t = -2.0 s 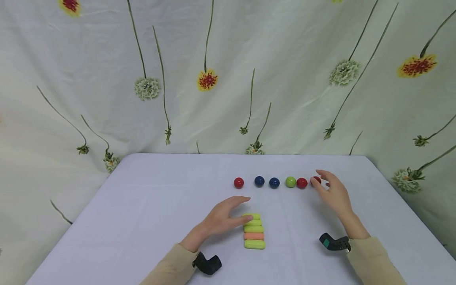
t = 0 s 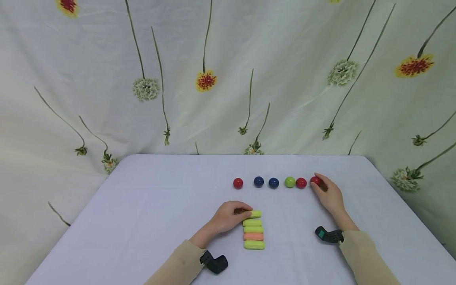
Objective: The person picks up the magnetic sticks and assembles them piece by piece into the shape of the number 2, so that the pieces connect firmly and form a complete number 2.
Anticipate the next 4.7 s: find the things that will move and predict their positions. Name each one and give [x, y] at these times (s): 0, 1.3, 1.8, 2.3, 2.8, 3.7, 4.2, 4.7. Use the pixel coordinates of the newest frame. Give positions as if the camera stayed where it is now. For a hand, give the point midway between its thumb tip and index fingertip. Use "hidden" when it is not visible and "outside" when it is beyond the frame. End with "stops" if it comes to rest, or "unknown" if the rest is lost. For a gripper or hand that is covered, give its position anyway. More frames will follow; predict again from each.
yellow-green magnetic stick: [253, 214] [262, 203] [264, 206] [265, 208] stops
red magnetic ball: [315, 182] [310, 187] [299, 192] [288, 201] [284, 206] [282, 208] stops
left hand: [243, 211] [250, 199] [252, 202] [253, 204] stops
right hand: [305, 178] [299, 184] [289, 190] [278, 200] [272, 204] [270, 206] stops

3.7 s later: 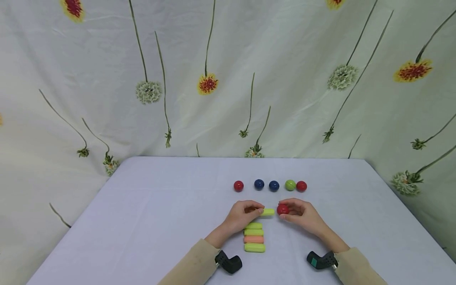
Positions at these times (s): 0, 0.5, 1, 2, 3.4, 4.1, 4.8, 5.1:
red magnetic ball: [238, 186] [238, 186] [238, 186] [238, 186] [239, 190] [246, 196] [252, 204] [253, 205]
left hand: [254, 209] [255, 209] [255, 209] [235, 187] [232, 188] [239, 195] [245, 202] [247, 204]

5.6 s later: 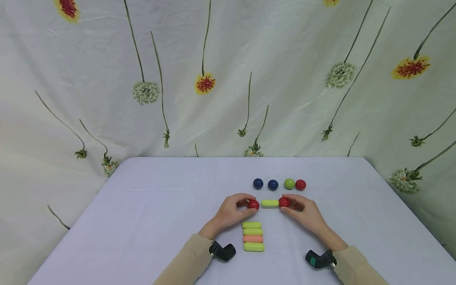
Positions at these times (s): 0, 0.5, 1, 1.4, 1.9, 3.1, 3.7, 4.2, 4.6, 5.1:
right hand: [273, 202] [272, 202] [272, 202] [271, 203] [272, 202] [247, 215] [241, 220] [242, 222] [243, 222] [248, 217]

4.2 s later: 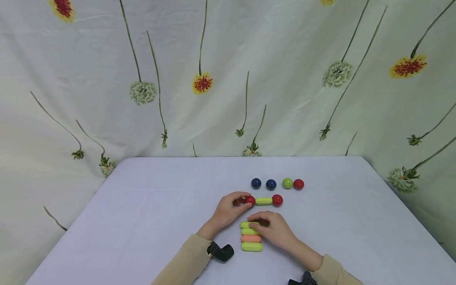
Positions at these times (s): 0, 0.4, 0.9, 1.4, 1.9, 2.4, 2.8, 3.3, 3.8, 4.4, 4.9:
yellow-green magnetic stick: [249, 225] [250, 225] [256, 221] [263, 215] [270, 209] [274, 208] [278, 208] [285, 209] [287, 210] [287, 213] [285, 214]
right hand: [240, 222] [241, 222] [246, 217] [252, 211] [260, 206] [264, 203] [268, 203] [274, 204] [275, 205] [274, 206] [273, 208]

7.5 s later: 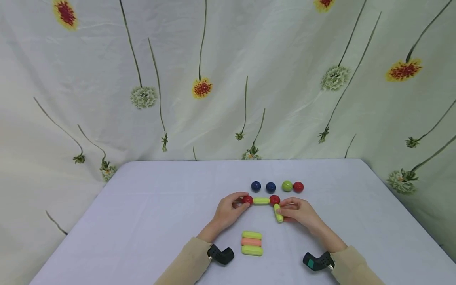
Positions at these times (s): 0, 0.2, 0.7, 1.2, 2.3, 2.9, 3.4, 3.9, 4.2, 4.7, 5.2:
dark blue magnetic ball: [256, 187] [256, 187] [256, 187] [256, 187] [256, 187] [256, 187] [256, 186] [255, 186] [256, 183] [267, 193] [270, 204]
left hand: [240, 199] [240, 198] [240, 198] [240, 197] [240, 189] [247, 181] [251, 183] [250, 183] [250, 181] [259, 190] [263, 201]

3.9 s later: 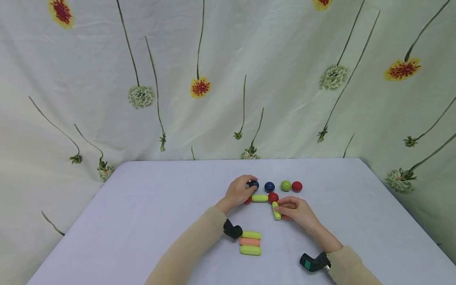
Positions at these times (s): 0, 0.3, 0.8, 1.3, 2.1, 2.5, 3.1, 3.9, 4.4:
dark blue magnetic ball: [254, 185] [255, 183] [265, 193] [268, 204] [270, 218] [271, 221] [272, 224] stops
left hand: [248, 183] [249, 181] [257, 190] [261, 201] [263, 216] [263, 219] [265, 222] stops

